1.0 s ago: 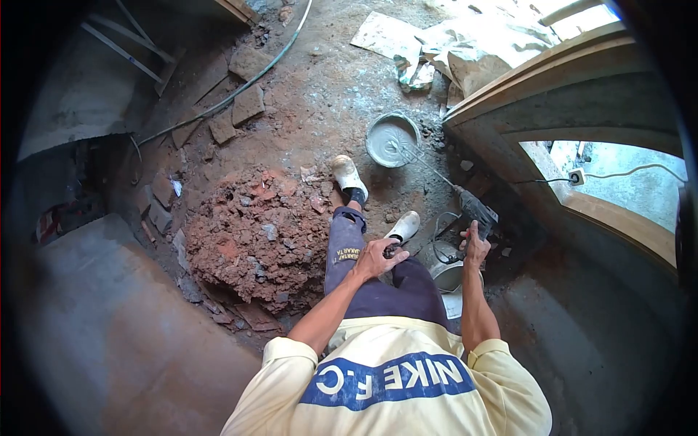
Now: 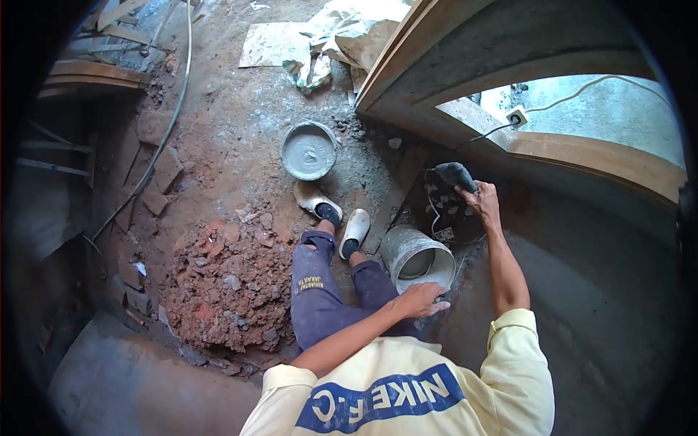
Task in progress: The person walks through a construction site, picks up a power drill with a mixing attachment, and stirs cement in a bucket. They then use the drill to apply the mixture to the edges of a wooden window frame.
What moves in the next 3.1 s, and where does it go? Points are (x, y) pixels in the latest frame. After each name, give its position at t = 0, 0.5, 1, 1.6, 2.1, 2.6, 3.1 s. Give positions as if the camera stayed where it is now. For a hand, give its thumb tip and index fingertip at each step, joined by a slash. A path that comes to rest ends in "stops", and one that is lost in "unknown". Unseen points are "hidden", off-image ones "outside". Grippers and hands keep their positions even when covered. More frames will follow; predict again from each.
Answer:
power drill with mixing attachment: (452, 178) (457, 143) (463, 136) (466, 136) (465, 137) (456, 135) (456, 135)
left hand: (446, 306)/(445, 290) (448, 245)/(442, 232) (466, 216)/(459, 199) (453, 187)/(444, 171) (357, 222)/(349, 213) (333, 232)/(320, 227) (339, 227)/(327, 225)
right hand: (458, 187)/(468, 188) (462, 155)/(475, 146) (476, 146)/(480, 130) (489, 148)/(485, 130) (487, 151)/(485, 130) (479, 149)/(483, 123) (307, 125)/(307, 113)

